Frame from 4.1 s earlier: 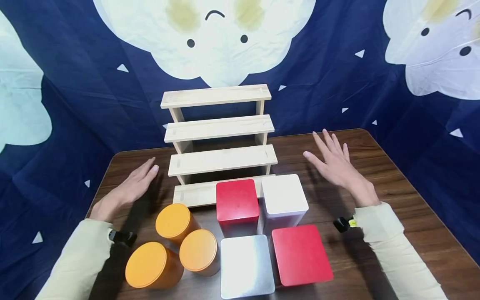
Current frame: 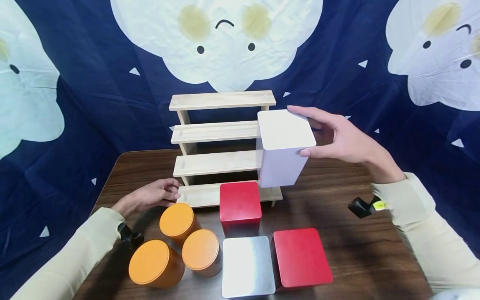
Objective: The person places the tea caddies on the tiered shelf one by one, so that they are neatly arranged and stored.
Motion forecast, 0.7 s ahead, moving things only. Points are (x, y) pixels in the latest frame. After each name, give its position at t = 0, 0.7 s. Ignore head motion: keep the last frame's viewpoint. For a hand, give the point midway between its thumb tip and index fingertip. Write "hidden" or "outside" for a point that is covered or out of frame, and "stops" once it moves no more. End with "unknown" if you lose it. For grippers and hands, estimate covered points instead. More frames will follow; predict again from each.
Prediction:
white square tea tin: (284, 148) (254, 109)
right hand: (290, 131) (258, 87)

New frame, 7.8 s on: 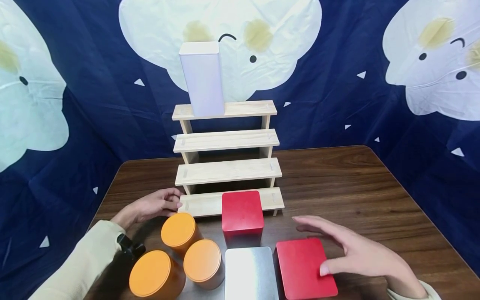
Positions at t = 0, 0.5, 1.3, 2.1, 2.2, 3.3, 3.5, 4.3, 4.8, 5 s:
red square tea tin: (305, 269) (305, 269) (306, 270) (310, 265) (311, 264) (312, 228) (312, 219) (300, 183) (289, 154) (285, 144)
right hand: (304, 243) (312, 261) (311, 263) (317, 257) (317, 256) (325, 221) (324, 210) (309, 169) (298, 136) (294, 125)

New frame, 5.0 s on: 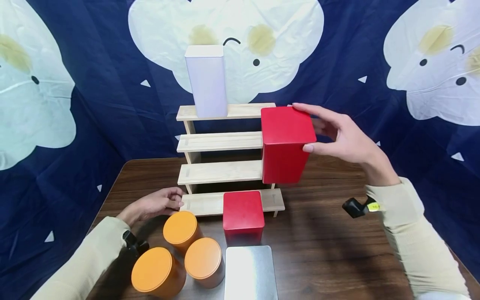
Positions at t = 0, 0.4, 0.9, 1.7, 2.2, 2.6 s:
red square tea tin: (287, 144) (280, 122) (270, 104) (260, 91) (258, 84) (258, 82)
right hand: (295, 126) (289, 102) (277, 82) (268, 66) (265, 55) (264, 53)

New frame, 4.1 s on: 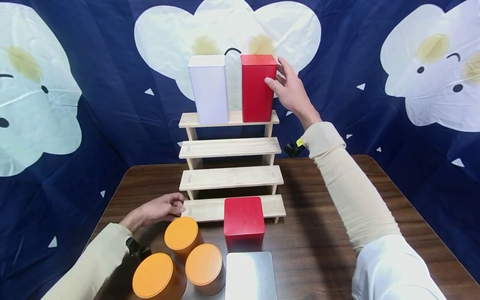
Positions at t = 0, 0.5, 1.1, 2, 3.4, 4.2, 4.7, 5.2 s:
right hand: (267, 65) (275, 75) (275, 95) (256, 141) (244, 207) (247, 222) (247, 223) (249, 216)

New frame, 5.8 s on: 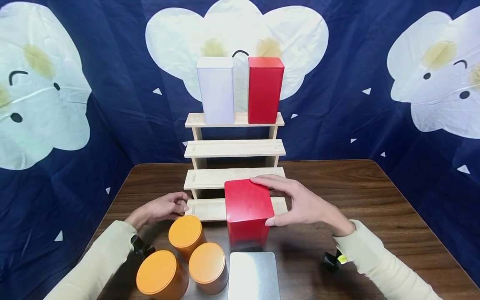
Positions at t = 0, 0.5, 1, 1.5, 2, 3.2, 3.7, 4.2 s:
red square tea tin: (249, 212) (242, 188) (228, 160) (217, 141) (216, 136) (215, 127) stops
right hand: (252, 202) (246, 177) (235, 146) (223, 124) (220, 115) (219, 104) (221, 104) (225, 110)

